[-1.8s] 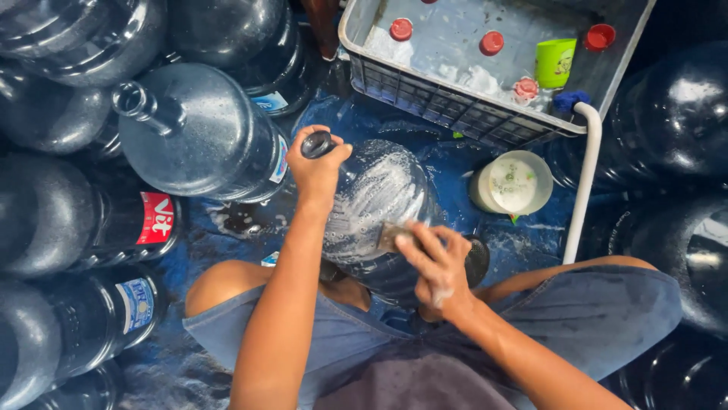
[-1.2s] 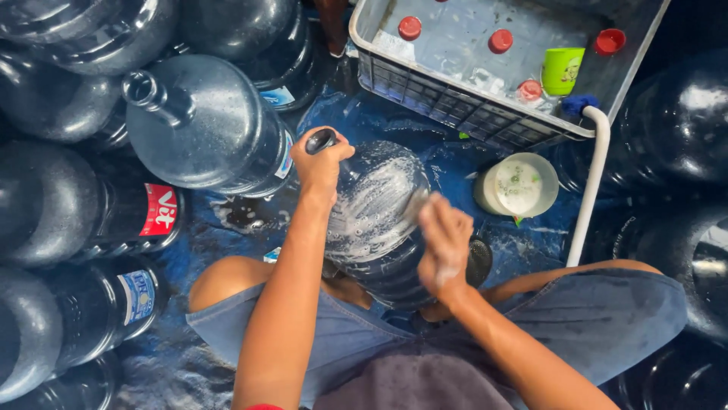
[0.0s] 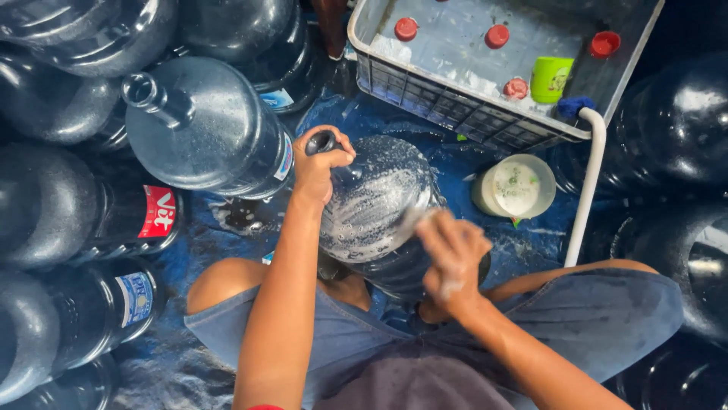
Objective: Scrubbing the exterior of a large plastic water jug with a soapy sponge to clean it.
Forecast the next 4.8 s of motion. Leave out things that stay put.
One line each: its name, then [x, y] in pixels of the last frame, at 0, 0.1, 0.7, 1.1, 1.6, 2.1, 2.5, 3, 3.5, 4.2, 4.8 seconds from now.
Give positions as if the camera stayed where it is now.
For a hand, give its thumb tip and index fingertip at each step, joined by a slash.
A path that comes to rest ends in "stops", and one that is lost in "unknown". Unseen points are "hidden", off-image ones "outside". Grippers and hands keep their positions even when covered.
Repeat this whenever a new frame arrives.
small gray-brown sponge: [414, 222] [433, 193] [401, 240] [380, 248] [390, 173] [390, 175] [401, 190] [419, 197] [424, 215] [389, 250] [428, 196]
left hand: [354, 160]/[339, 141] [355, 162]/[340, 143] [350, 161]/[335, 142] [353, 160]/[339, 142] [369, 167]/[355, 152] [380, 176]/[369, 160] [361, 144]/[342, 127] [344, 149]/[331, 134] [341, 153]/[326, 140] [340, 151]/[327, 140] [361, 168]/[352, 146]
right hand: [430, 257]/[407, 225] [442, 241]/[423, 205] [416, 256]/[397, 232] [414, 263]/[380, 247] [418, 214]/[382, 181] [428, 204]/[394, 166] [430, 232]/[398, 197] [444, 230]/[427, 193] [430, 244]/[415, 218] [409, 256]/[394, 236] [456, 228]/[441, 192]

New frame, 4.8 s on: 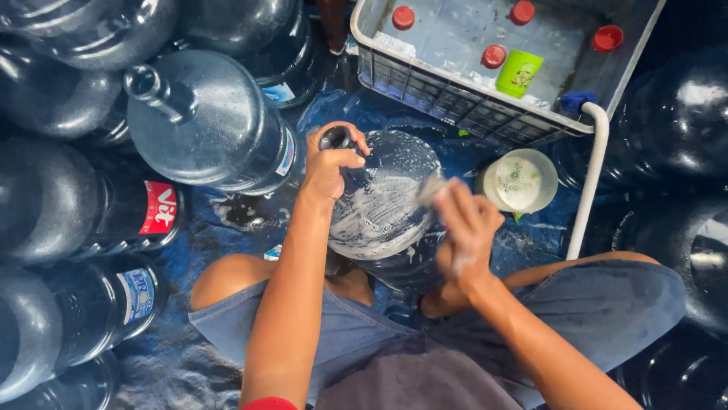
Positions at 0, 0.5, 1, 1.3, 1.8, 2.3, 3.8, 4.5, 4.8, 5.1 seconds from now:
small gray-brown sponge: [430, 190] [413, 233] [404, 169] [408, 165] [393, 185] [428, 182] [424, 193] [440, 185] [444, 197] [435, 204]
left hand: [363, 163]/[353, 141] [351, 165]/[341, 142] [386, 164]/[372, 143] [388, 160]/[381, 140] [384, 148]/[371, 127] [356, 139]/[338, 137] [354, 152]/[341, 144] [361, 161]/[347, 141] [356, 156]/[342, 140] [359, 166]/[347, 145]
right hand: [459, 221]/[444, 186] [427, 262]/[408, 236] [437, 204]/[413, 166] [439, 208]/[417, 159] [429, 235]/[390, 195] [451, 216]/[434, 182] [448, 224]/[438, 190] [452, 221]/[446, 190] [441, 236]/[434, 205] [430, 253]/[422, 219]

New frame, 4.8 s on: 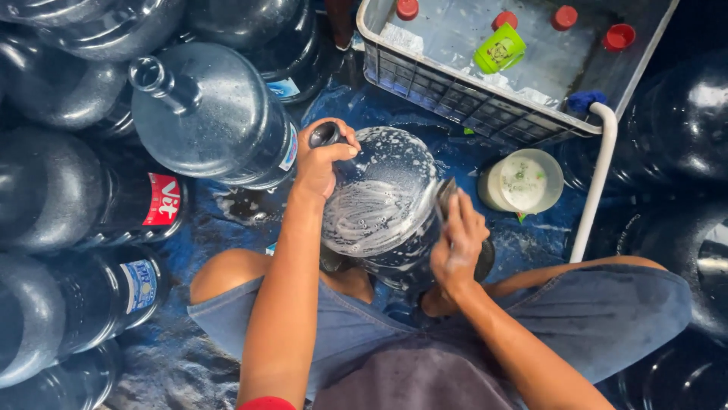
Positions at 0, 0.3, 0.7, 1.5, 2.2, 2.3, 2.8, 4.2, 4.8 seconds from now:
small gray-brown sponge: [446, 196] [437, 203] [408, 155] [373, 202] [438, 177] [409, 206] [419, 201] [420, 218] [405, 221]
left hand: [357, 153]/[344, 136] [360, 163]/[348, 142] [376, 170]/[365, 150] [381, 168]/[369, 152] [352, 140]/[333, 130] [349, 140]/[331, 128] [346, 141]/[333, 132] [347, 147]/[333, 132] [357, 165]/[346, 144]
right hand: [442, 235]/[435, 203] [430, 251]/[423, 217] [433, 201]/[401, 159] [415, 231]/[384, 188] [430, 222]/[425, 191] [436, 220]/[434, 191] [435, 237]/[416, 202] [419, 244]/[405, 222] [439, 239]/[412, 212]

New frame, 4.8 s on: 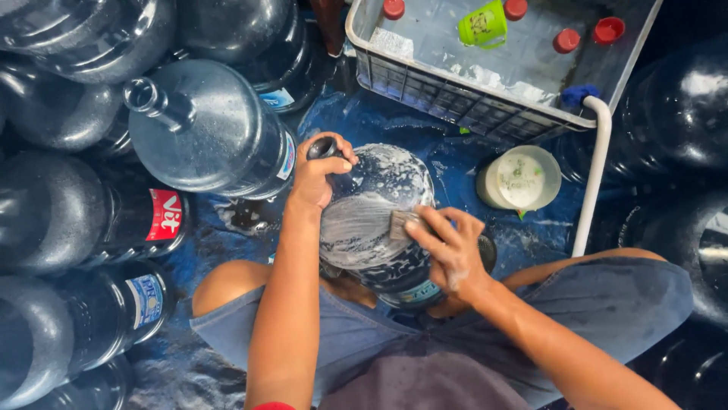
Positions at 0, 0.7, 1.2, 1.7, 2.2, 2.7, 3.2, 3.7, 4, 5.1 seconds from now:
large blue plastic water jug: [381, 220] [379, 220] [384, 219] [387, 208] [384, 206] [371, 196] [367, 198] [366, 203] [371, 204] [369, 209]
small gray-brown sponge: [403, 225] [406, 239] [425, 181] [374, 222] [420, 168] [414, 184] [391, 230] [397, 219] [379, 241] [395, 234]
left hand: [353, 171]/[341, 151] [348, 168]/[336, 148] [361, 178]/[352, 154] [378, 193]/[369, 172] [375, 190]/[364, 169] [339, 147]/[322, 129] [335, 153]/[321, 135] [336, 157]/[320, 139] [335, 153]/[318, 136] [345, 175]/[332, 151]
right hand: [437, 242]/[409, 216] [424, 253]/[405, 230] [453, 209]/[439, 177] [415, 250]/[376, 217] [434, 215]/[412, 172] [436, 214]/[429, 182] [430, 239]/[400, 213] [409, 245]/[384, 226] [397, 250]/[380, 232] [422, 245]/[394, 222]

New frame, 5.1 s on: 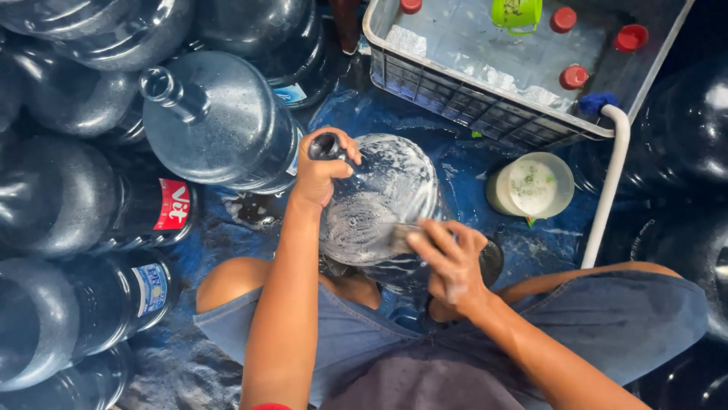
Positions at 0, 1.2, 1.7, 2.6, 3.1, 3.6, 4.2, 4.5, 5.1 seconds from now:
large blue plastic water jug: [380, 210] [405, 193] [404, 187] [403, 181] [394, 183] [394, 194] [393, 206] [392, 201] [381, 208]
small gray-brown sponge: [405, 237] [525, 173] [526, 177] [440, 168] [451, 169] [425, 204] [438, 176] [425, 194] [410, 180]
left hand: [357, 174]/[344, 150] [335, 181]/[320, 154] [332, 155]/[313, 147] [332, 156]/[315, 147] [333, 149]/[312, 140] [331, 153]/[299, 148] [342, 166]/[322, 152] [340, 159]/[319, 142] [327, 147]/[298, 142]
right hand: [433, 249]/[405, 224] [519, 182]/[534, 179] [533, 184]/[539, 183] [437, 188]/[447, 159] [449, 194]/[454, 168] [409, 217]/[425, 188] [433, 200]/[442, 170] [437, 211]/[442, 178] [432, 203]/[422, 176]

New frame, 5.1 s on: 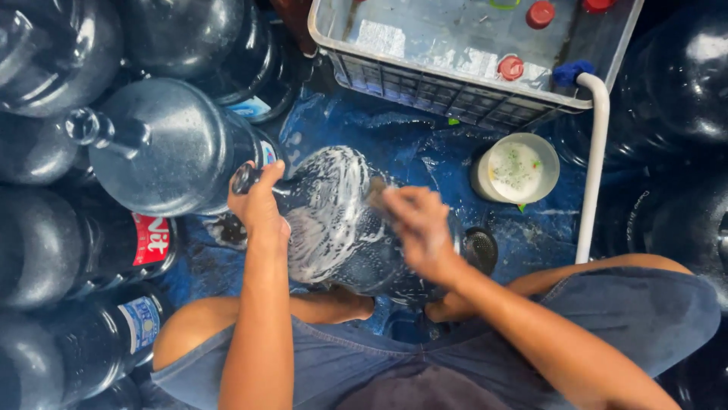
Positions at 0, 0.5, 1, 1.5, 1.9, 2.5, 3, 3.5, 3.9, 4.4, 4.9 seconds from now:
large blue plastic water jug: [355, 221] [358, 216] [365, 204] [369, 206] [368, 202] [374, 213] [371, 202] [370, 202] [372, 203] [365, 209] [363, 208]
small gray-brown sponge: [377, 192] [383, 191] [408, 167] [386, 188] [404, 172] [394, 145] [403, 150] [389, 142] [396, 223] [393, 222] [379, 242]
left hand: [286, 166]/[256, 164] [290, 182]/[263, 169] [297, 187]/[266, 168] [303, 193]/[275, 170] [306, 187]/[277, 168] [320, 198]/[293, 176] [310, 166]/[282, 159] [300, 169]/[258, 168] [303, 172]/[274, 165] [291, 152]/[259, 150] [272, 165]/[231, 179]
right hand: [404, 213]/[388, 187] [400, 214]/[386, 189] [421, 190]/[415, 159] [406, 210]/[392, 184] [408, 206]/[402, 176] [400, 156]/[402, 155] [402, 172]/[410, 154] [398, 152]/[401, 135] [377, 245]/[395, 211] [394, 240]/[402, 209] [393, 253]/[375, 243]

